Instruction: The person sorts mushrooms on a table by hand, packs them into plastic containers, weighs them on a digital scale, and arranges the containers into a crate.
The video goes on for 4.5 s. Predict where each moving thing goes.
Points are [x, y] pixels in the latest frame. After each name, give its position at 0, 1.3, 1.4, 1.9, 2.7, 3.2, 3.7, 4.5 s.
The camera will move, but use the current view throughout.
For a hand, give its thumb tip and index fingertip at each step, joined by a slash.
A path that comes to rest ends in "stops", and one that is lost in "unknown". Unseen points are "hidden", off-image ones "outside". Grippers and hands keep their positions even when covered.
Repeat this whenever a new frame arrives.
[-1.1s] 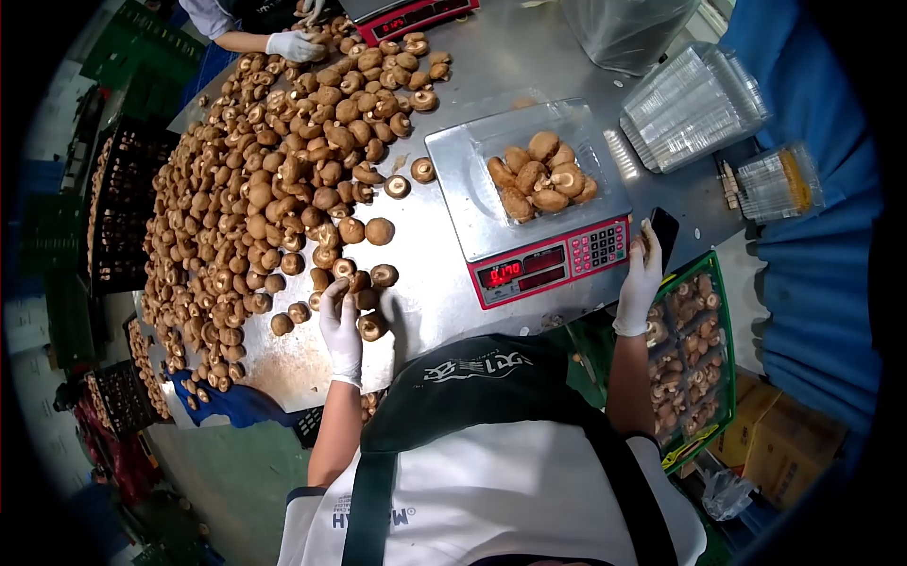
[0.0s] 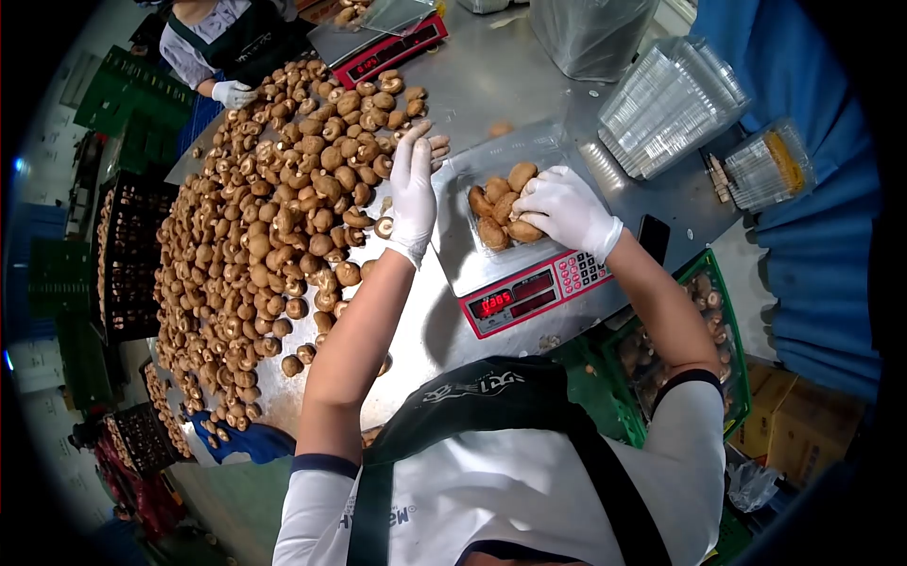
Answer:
clear plastic clamshell container of mushrooms: [513, 201] [554, 257] [559, 278] [546, 287] [504, 214] [515, 215] stops
left hand: [419, 138]/[431, 125] [521, 232]/[515, 202] [525, 236]/[524, 209] [488, 238]/[491, 214] [427, 126]/[436, 139] [340, 182]/[349, 177] [396, 133]/[408, 143] [414, 138]/[414, 153]
right hand: [527, 215]/[523, 213] [583, 291]/[586, 283] [583, 297]/[586, 294] [532, 246]/[538, 241] [548, 201]/[542, 204] [575, 361]/[581, 364] [612, 278]/[607, 267] [620, 264]/[614, 255]

